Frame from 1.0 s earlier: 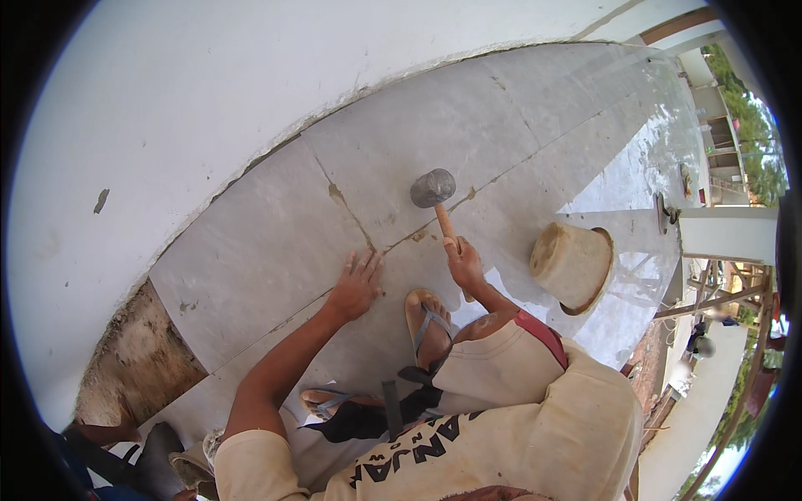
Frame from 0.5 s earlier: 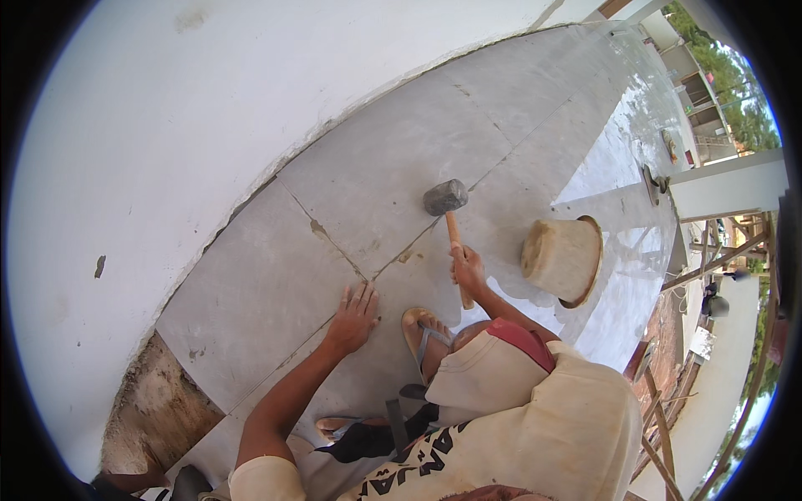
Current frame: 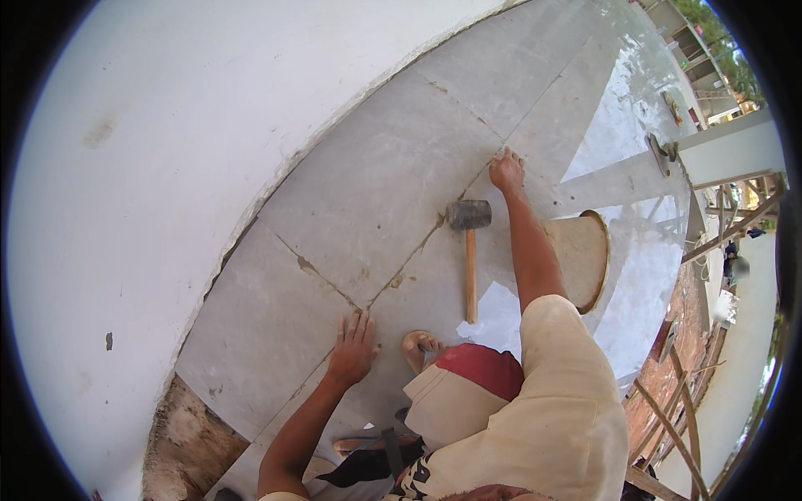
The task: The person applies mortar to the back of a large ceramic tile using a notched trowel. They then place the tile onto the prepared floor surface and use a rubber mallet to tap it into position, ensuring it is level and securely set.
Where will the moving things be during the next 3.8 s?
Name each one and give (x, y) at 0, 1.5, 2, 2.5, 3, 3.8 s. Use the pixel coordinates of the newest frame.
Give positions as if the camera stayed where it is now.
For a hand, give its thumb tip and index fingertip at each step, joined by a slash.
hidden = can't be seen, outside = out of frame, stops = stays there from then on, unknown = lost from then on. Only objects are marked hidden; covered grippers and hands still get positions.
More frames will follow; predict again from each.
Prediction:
rubber mallet with wooden handle: (470, 243) (470, 243) (480, 238) (332, 299) (309, 341) (330, 286)
left hand: (377, 352)/(368, 320) (371, 363)/(355, 333) (329, 402)/(310, 377) (305, 372)/(269, 362) (310, 371)/(271, 359) (295, 367)/(277, 360)
right hand: (495, 156)/(508, 149) (495, 212)/(502, 209) (467, 240)/(476, 237) (353, 307)/(356, 299) (326, 342)/(330, 333) (354, 283)/(348, 269)

